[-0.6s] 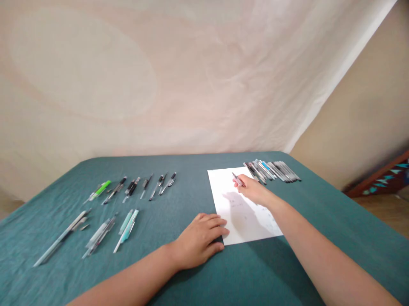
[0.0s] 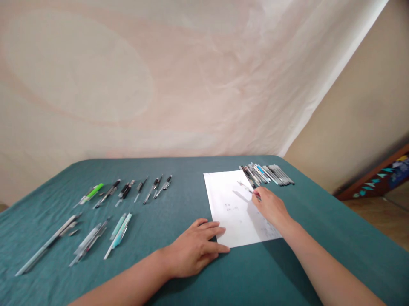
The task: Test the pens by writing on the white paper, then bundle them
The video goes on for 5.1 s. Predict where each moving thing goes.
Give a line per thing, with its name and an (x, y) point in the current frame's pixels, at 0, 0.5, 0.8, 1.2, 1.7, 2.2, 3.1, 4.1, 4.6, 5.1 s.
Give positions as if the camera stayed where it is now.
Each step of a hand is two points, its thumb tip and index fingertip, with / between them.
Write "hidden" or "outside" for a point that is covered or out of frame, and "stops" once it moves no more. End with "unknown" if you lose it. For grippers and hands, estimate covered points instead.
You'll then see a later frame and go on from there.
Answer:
clear gray pen: (251, 191) (252, 190) (259, 194) (257, 194) (250, 194) (249, 195) (246, 177) (244, 177) hidden hidden
white paper: (238, 207) (238, 207) (238, 207) (233, 210) (227, 213) stops
clear pen with black grip: (163, 187) (163, 187) (163, 187) (163, 187) (163, 187) (163, 187) (163, 187) (163, 187) (164, 183) (178, 202)
left hand: (218, 257)/(232, 254) (217, 255)/(231, 247) (216, 253)/(229, 247) (217, 251)/(228, 247) (219, 266)/(229, 245) (218, 261)/(229, 244) (218, 261)/(228, 245) (218, 259)/(228, 246) (168, 185)/(168, 181) (180, 207)/(180, 203)
right hand: (256, 197)/(255, 197) (255, 196)/(254, 196) (260, 192)/(258, 195) (258, 192)/(253, 195) (252, 195)/(249, 197) (255, 201)/(256, 201) (249, 180)/(251, 183) (247, 180)/(250, 180) (241, 185)/(240, 185) (241, 185)/(240, 185)

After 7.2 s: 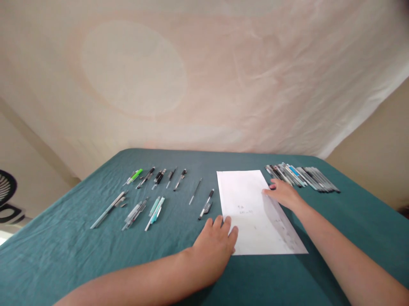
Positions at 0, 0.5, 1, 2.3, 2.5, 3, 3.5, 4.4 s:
clear pen with black grip: (206, 204) (206, 204) (206, 204) (206, 195) (206, 194) (203, 192) stops
small gray pen cap: (208, 207) (208, 207) (208, 207) (208, 207) (208, 207) (210, 199) hidden hidden
left hand: (234, 248)/(239, 229) (231, 257)/(237, 233) (225, 263)/(227, 238) (208, 205)/(207, 203) (209, 203)/(208, 202) (212, 202)/(208, 200) (207, 199)/(205, 200) (206, 199)/(203, 199)

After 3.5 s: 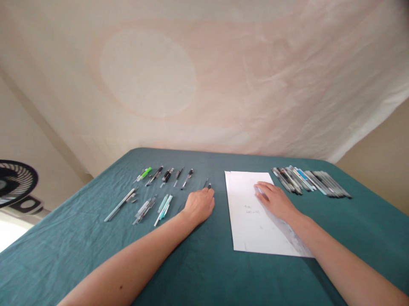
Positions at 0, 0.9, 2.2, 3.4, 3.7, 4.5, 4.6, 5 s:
clear pen with black grip: (208, 189) (207, 189) (204, 192) (228, 211) stops
thin ink refill: (205, 184) (205, 184) hidden (254, 191) (252, 191) (252, 192) (250, 194) (243, 199)
left hand: (214, 198)/(211, 199) (212, 198)/(209, 198) (203, 195)/(199, 194) (235, 213)/(230, 221) (233, 215)/(230, 223) (233, 217)/(232, 226) stops
right hand: (259, 194)/(254, 186) (259, 194)/(255, 187) (259, 194)/(255, 186) (261, 182)/(257, 186) (268, 178)/(264, 180) (267, 181)/(262, 181) (263, 185)/(257, 184) (252, 195)/(247, 192)

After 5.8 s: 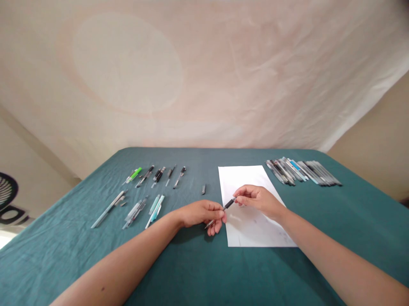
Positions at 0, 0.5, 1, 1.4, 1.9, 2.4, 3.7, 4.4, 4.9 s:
clear pen with black grip: (221, 212) (220, 210) (218, 214) (218, 213) (217, 211) (216, 201) (219, 205) stops
tiny pen tip cone: hidden hidden hidden (187, 169) (197, 171) (236, 193) (234, 199) (235, 201) (235, 203)
left hand: (226, 214)/(227, 223) (223, 216)/(224, 222) (218, 219)/(223, 226) unknown
right hand: (238, 201)/(235, 197) (234, 178)/(229, 179) (194, 171)/(183, 169) (192, 171)/(185, 170) (199, 172)/(197, 172) (241, 194)/(237, 192) (236, 200)/(234, 201) (236, 204)/(233, 201) (237, 204)/(235, 206)

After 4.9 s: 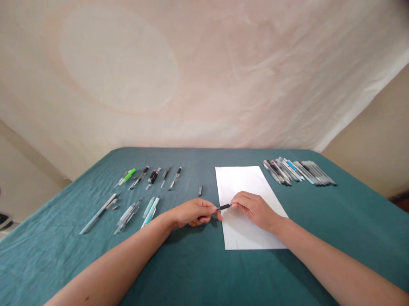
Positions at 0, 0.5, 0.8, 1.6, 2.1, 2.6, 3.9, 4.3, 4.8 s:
white paper: (250, 206) (250, 206) (250, 206) (250, 206) (250, 206) (250, 206) (252, 205) (243, 193) (239, 188)
clear pen with black grip: (216, 210) (221, 208) (223, 205) (225, 203) (224, 199) (224, 198) (267, 183) (267, 182) (251, 188)
left hand: (218, 208)/(223, 219) (223, 207)/(226, 221) (224, 205)/(227, 215) (219, 207)/(217, 214) (215, 201)/(214, 213) (214, 201)/(212, 210) (236, 273)/(253, 261) (237, 250)/(245, 234) (227, 232)/(239, 221)
right hand: (235, 206)/(232, 207) (238, 202)/(238, 208) (240, 200)/(239, 205) (242, 199)/(243, 206) (243, 196)/(243, 202) (244, 196)/(246, 203) (252, 184)/(249, 187) (252, 183)/(250, 186) (238, 192)/(238, 193)

